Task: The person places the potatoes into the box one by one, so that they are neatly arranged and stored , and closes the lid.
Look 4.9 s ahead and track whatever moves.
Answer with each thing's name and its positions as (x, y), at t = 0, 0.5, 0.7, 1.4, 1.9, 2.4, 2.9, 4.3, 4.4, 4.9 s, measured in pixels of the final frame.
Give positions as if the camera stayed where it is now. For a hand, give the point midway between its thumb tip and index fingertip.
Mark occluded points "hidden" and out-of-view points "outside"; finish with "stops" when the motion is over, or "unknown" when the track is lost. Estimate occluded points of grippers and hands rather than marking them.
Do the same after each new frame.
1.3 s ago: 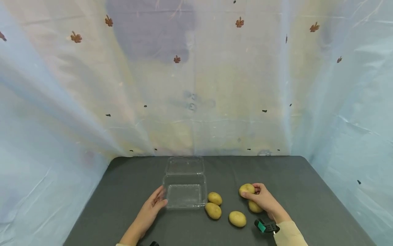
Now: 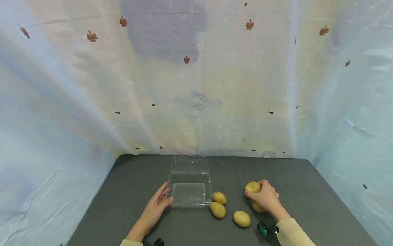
yellow oval potato with dark specks: (252, 188) (237, 181) (227, 181) (200, 185) (191, 183) (187, 187) (186, 191) (178, 187) stops
right hand: (249, 190) (232, 182) (223, 182) (195, 186) (187, 185) (183, 189) (183, 193) (180, 185) (185, 182) (219, 183)

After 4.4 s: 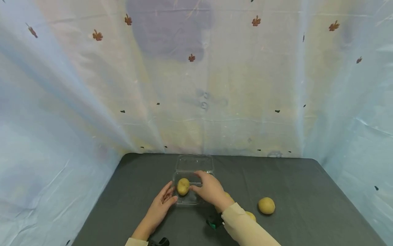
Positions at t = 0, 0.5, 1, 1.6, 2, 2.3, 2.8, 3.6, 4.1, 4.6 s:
round brownish-yellow potato: (266, 206) (266, 206) (266, 206) (266, 206) (266, 206) (266, 206) (266, 206) (264, 205) (261, 197) (244, 189)
right hand: (189, 181) (225, 182) (252, 192) (263, 200) (264, 203) (264, 205) (264, 206) (261, 205) (257, 198) (240, 189)

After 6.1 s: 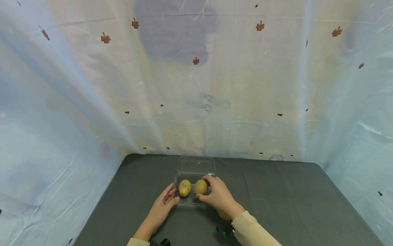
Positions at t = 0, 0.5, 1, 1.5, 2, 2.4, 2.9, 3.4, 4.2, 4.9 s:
right hand: (196, 188) (194, 191) (193, 194) (193, 191) (194, 187) (194, 187) (202, 182) (219, 187) (231, 196) (223, 198)

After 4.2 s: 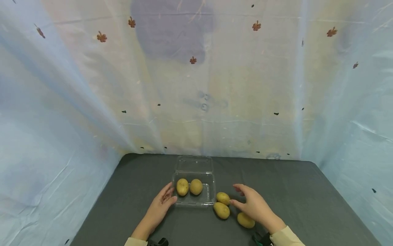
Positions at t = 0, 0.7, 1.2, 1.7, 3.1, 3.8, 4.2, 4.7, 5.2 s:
small yellow potato: (223, 198) (223, 198) (222, 197) (222, 197) (207, 182) (204, 184) stops
right hand: (228, 195) (220, 197) (218, 196) (217, 196) (202, 181) (198, 184) (200, 186) (203, 183) (202, 187)

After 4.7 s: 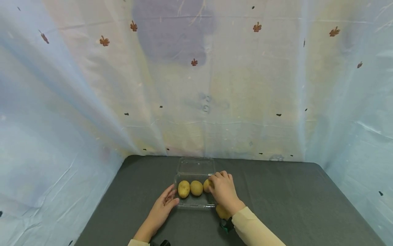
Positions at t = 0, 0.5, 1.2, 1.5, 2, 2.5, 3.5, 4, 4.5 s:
right hand: (205, 185) (204, 188) (206, 186) (215, 184) (229, 197) (238, 210) (245, 222) stops

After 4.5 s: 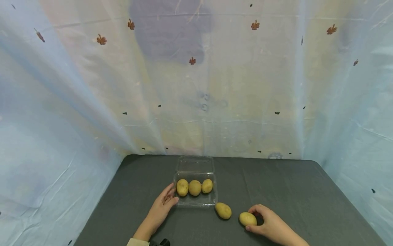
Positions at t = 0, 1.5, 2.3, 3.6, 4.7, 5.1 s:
smooth pale yellow oval potato: (247, 219) (230, 194) (199, 190) (188, 194) (187, 199) (188, 199)
right hand: (244, 222) (225, 195) (194, 191) (182, 195) (186, 199) (191, 192)

